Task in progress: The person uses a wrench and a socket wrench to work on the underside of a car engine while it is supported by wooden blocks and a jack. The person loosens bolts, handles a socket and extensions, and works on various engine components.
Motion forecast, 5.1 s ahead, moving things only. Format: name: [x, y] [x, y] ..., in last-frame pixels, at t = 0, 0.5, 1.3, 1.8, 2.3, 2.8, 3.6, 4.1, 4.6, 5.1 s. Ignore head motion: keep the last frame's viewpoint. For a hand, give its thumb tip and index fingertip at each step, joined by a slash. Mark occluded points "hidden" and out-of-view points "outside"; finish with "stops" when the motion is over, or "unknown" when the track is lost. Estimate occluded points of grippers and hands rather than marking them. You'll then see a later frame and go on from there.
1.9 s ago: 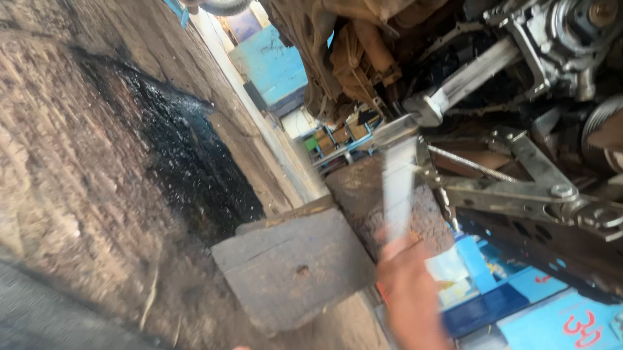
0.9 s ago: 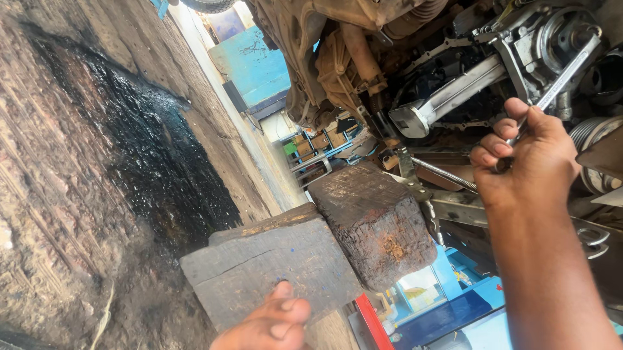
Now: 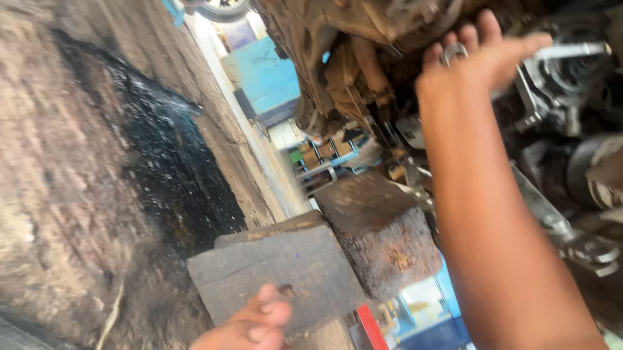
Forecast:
silver ring wrench: [531, 52] [523, 40] [550, 87] [559, 102] [557, 90] [527, 17] [562, 48] [560, 98] [570, 101] [576, 107]
left hand: [249, 349]/[263, 333] [306, 341]/[301, 344] [336, 331]/[318, 337] outside/[300, 338] outside/[299, 334] [319, 339]/[320, 338] [323, 330]/[312, 327] [369, 338]/[316, 337] [360, 349]/[309, 338] outside/[312, 324]
right hand: [552, 37]/[487, 14] [545, 31]/[483, 18] [572, 85]/[516, 93] [569, 97]/[514, 101] [574, 79]/[512, 79] outside [595, 53]/[515, 58] [575, 90]/[517, 120] [598, 91]/[525, 111] [583, 99]/[525, 124]

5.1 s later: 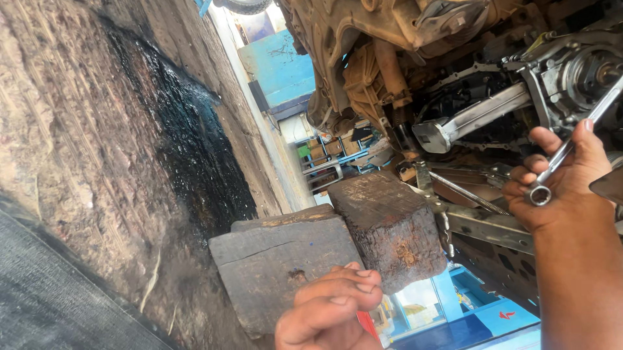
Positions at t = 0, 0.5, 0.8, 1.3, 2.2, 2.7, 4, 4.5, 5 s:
silver ring wrench: [585, 129] [564, 120] [570, 126] [553, 35] [565, 127] [574, 125] [555, 64] [545, 72] [567, 117]
left hand: [378, 330]/[341, 300] [315, 331]/[339, 299] [310, 341]/[341, 301] [354, 286]/[334, 288] [294, 318]/[326, 286] [299, 317]/[333, 283] [303, 334]/[334, 296] [314, 341]/[341, 303] [299, 326]/[333, 292]
right hand: [592, 123]/[536, 140] [574, 118]/[517, 126] [572, 117]/[513, 119] outside [580, 121]/[521, 118] [580, 117]/[520, 123] [579, 37]/[517, 13] [561, 66]/[501, 37] [576, 119]/[529, 122]

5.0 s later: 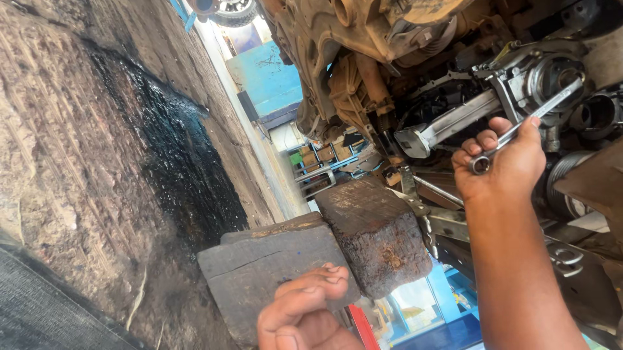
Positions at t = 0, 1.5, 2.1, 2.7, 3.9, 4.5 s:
silver ring wrench: [531, 122] [512, 97] [502, 116] [490, 126] [509, 74] [503, 70]
left hand: [280, 328]/[312, 295] [444, 111]/[462, 63] [448, 93]/[466, 52] [440, 96]/[453, 75] [474, 98]/[418, 81] [425, 95]/[422, 81]
right hand: [541, 123]/[498, 126] [535, 90]/[488, 101] [511, 114]/[471, 127] [498, 115]/[460, 129] [501, 47]/[455, 48] [505, 55]/[468, 49]

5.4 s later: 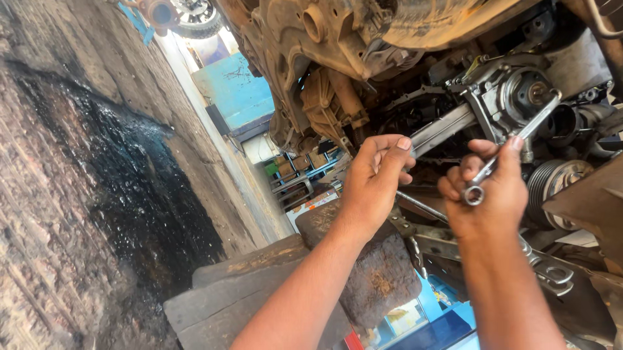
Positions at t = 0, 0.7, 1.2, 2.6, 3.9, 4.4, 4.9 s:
silver ring wrench: [517, 144] [525, 148] [526, 144] [479, 78] [517, 146] [520, 151] [528, 155]
left hand: [402, 143]/[406, 143] [420, 157]/[419, 158] [491, 222]/[456, 195] [419, 101]/[409, 74] [422, 152]/[426, 156] [431, 156]/[435, 159] [450, 160]/[453, 162]
right hand: [525, 139]/[481, 146] [533, 139]/[490, 152] [526, 138]/[480, 154] [488, 41]/[442, 35] [523, 142]/[479, 147] [528, 144]/[488, 149] [524, 155]/[498, 158]

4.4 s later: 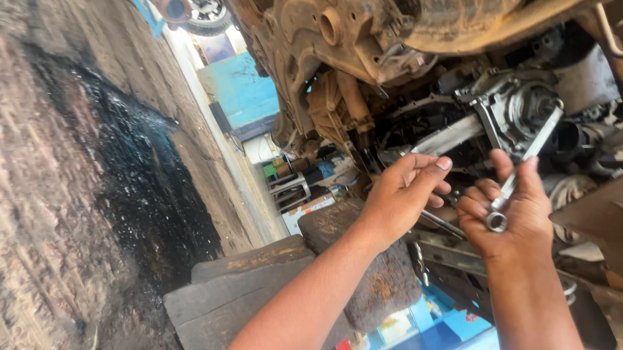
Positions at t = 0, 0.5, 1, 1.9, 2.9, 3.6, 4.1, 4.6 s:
silver ring wrench: [529, 162] [535, 167] [534, 164] [506, 77] [528, 152] [525, 153] [503, 120] [494, 79]
left hand: [441, 163]/[444, 166] [460, 168]/[461, 170] [534, 247]/[458, 201] [437, 132]/[422, 127] [448, 154]/[438, 157] [485, 184]/[438, 176] [484, 166]/[424, 140] [466, 94]/[405, 73]
right hand: [536, 156]/[496, 158] [531, 167]/[505, 169] [532, 163]/[499, 172] [523, 69]/[490, 58] [534, 146]/[501, 140] [525, 150]/[491, 159] [510, 100]/[471, 87] [497, 69]/[461, 52]

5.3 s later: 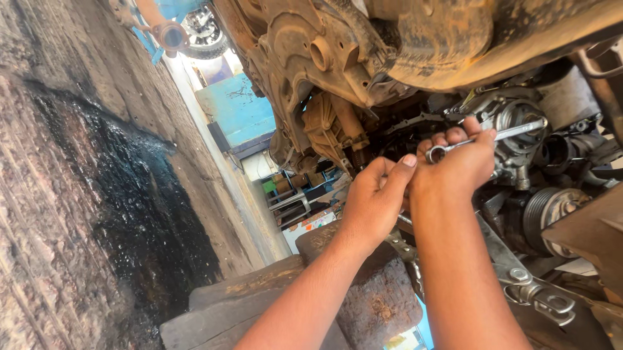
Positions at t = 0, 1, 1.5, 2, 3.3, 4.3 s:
silver ring wrench: [490, 139] [522, 177] [514, 173] [503, 172] [489, 105] [525, 184]
left hand: [407, 160]/[406, 182] [480, 223]/[465, 238] [489, 237]/[466, 222] [467, 219]/[462, 209] [431, 167]/[407, 143] [488, 236]/[471, 222]
right hand: [494, 135]/[468, 122] [528, 173]/[485, 174] [518, 168]/[484, 177] [510, 166]/[494, 167] [509, 85]/[467, 87] [544, 172]/[496, 200]

